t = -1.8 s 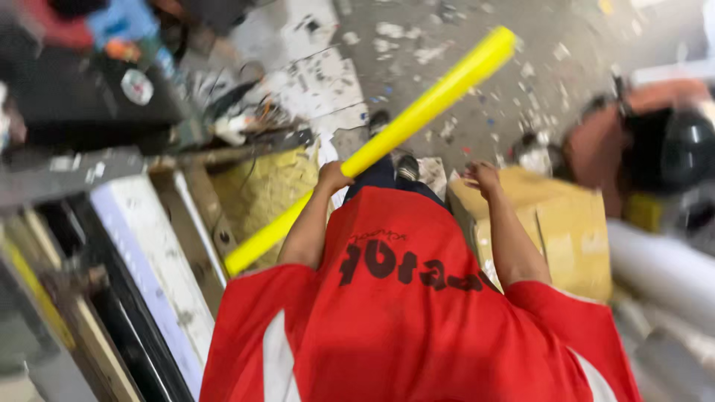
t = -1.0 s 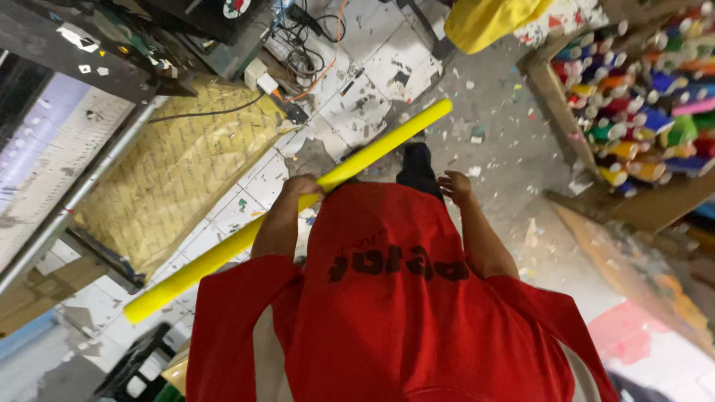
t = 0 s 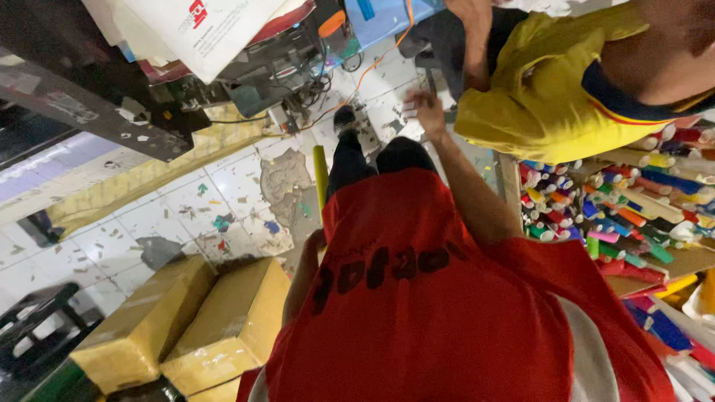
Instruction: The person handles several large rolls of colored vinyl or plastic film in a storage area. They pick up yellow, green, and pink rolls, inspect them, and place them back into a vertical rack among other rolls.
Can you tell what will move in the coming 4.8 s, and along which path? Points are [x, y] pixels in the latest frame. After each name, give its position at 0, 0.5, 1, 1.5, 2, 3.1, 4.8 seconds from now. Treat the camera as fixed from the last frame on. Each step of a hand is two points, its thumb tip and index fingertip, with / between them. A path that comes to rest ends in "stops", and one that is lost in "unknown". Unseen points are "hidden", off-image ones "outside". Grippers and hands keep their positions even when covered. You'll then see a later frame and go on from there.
yellow vinyl roll: [322, 184] [330, 157] [338, 218] [381, 290] [391, 353] [315, 356] [326, 362]
masking tape roll: hidden [460, 27] [382, 121] [361, 264] [375, 317] [285, 346] hidden
left hand: [347, 230]/[347, 233] [354, 234]/[348, 228] [358, 228]/[334, 216] [382, 285]/[375, 276] [362, 346]/[352, 338] [291, 348]/[291, 345] [294, 357]/[267, 374]
right hand: [423, 73]/[397, 74] [466, 29]/[450, 25] [389, 128]/[385, 118] [383, 264]/[361, 263] [360, 319]/[350, 319] [293, 356]/[286, 346] [291, 357]/[295, 341]

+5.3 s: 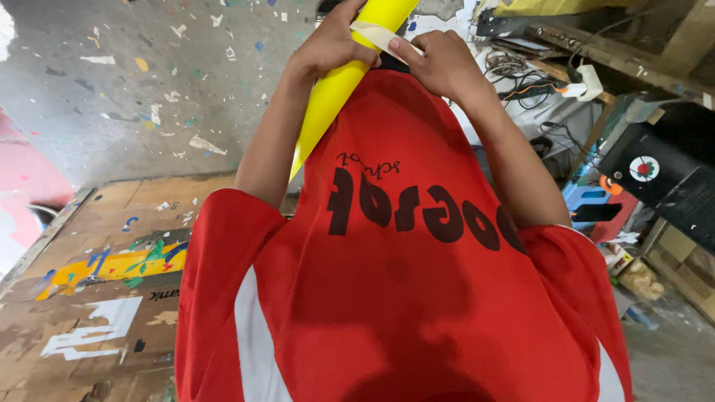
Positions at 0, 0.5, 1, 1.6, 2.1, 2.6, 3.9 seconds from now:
yellow vinyl roll: [346, 67] [352, 75] [359, 84] [363, 38] outside outside hidden
masking tape roll: hidden [394, 66] [406, 86] [417, 110] [634, 203] hidden hidden
strip of masking tape: [374, 33] [370, 54] [366, 72] [361, 11] outside hidden hidden
left hand: [376, 62]/[381, 1] [363, 30]/[377, 29] [366, 90]/[386, 46] [361, 160]/[418, 85] outside outside unknown
right hand: [391, 44]/[417, 66] [389, 60]/[399, 82] [392, 83]/[400, 98] [416, 86]/[406, 92] [635, 197]/[643, 199] outside unknown

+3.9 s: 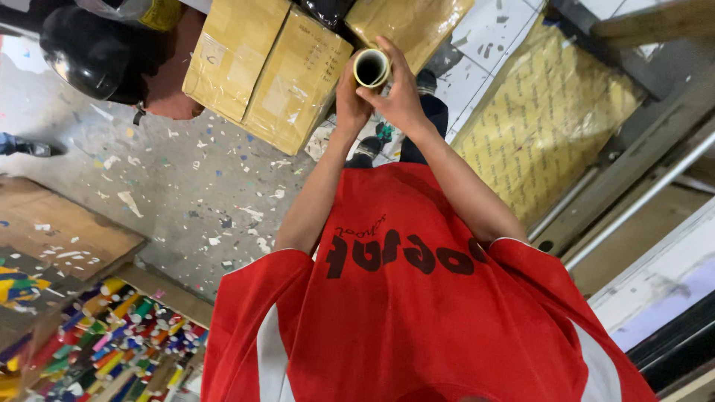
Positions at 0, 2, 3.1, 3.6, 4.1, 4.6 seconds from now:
yellow vinyl roll: [371, 73] [362, 38] [360, 119] [376, 119] [379, 66] [369, 111]
strip of masking tape: hidden hidden hidden [397, 143] [405, 118] hidden
left hand: [385, 71]/[368, 40] [355, 80]/[344, 82] [375, 135]/[375, 135] [390, 149]/[391, 147] [348, 123]/[392, 92] [290, 193]/[298, 176]

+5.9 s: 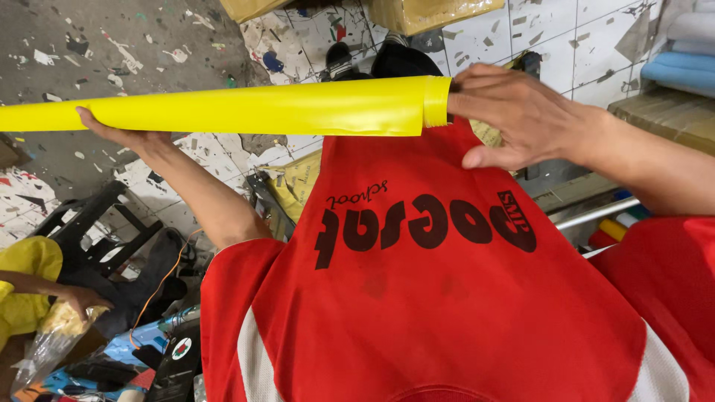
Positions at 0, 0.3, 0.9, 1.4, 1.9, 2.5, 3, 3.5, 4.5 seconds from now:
yellow vinyl roll: [195, 112] [196, 113] [222, 88] [212, 76] [211, 100] [212, 97] [262, 59] outside [444, 22]
left hand: [70, 111]/[103, 94] [59, 110]/[98, 99] [64, 105]/[100, 89] [41, 104]/[82, 83] [22, 106]/[47, 80] [24, 101]/[62, 79] [87, 71]/[121, 54] [229, 51]/[279, 59] [339, 61]/[348, 48]
right hand: [463, 166]/[434, 100] [459, 173]/[438, 123] [545, 41]/outside [553, 27]/[508, 11] [515, 40]/[428, 86] [450, 164]/[428, 103] [402, 106]/outside outside [671, 12]/outside

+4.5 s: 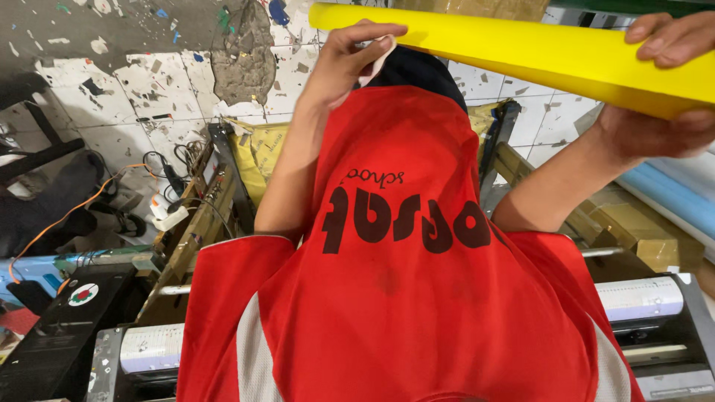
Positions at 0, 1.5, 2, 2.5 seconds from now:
yellow vinyl roll: [514, 50] [523, 79] outside outside
strip of masking tape: [378, 60] [420, 60] hidden hidden
left hand: [388, 42]/[400, 34] [441, 83]/[448, 43] [365, 59]/[348, 29] outside
right hand: [701, 119]/[674, 65] [658, 118]/[682, 61] outside outside

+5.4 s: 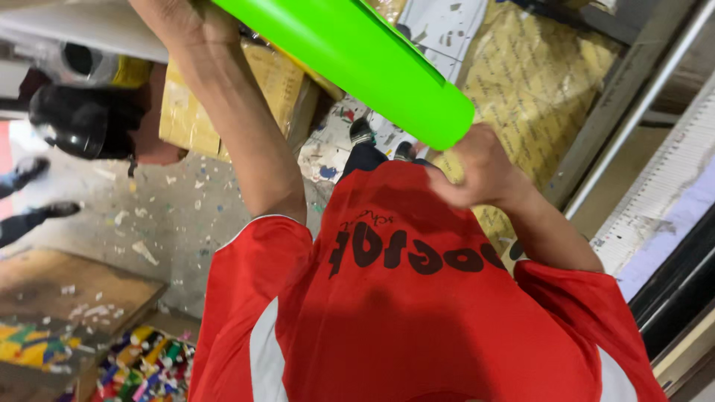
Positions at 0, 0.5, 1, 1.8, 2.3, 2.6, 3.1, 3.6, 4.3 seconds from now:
bright green vinyl roll: hidden [182, 226] [254, 295] [182, 290] [136, 299] [115, 276] [155, 247] [130, 248] [97, 175]
right hand: [445, 176]/[424, 151] [400, 233]/[368, 219] [400, 244]/[367, 235] [316, 225]/[284, 221] [262, 227]/[255, 225] [268, 249]/[241, 228] [287, 233]/[254, 213] [285, 236]/[264, 227] [324, 134]/[309, 125]

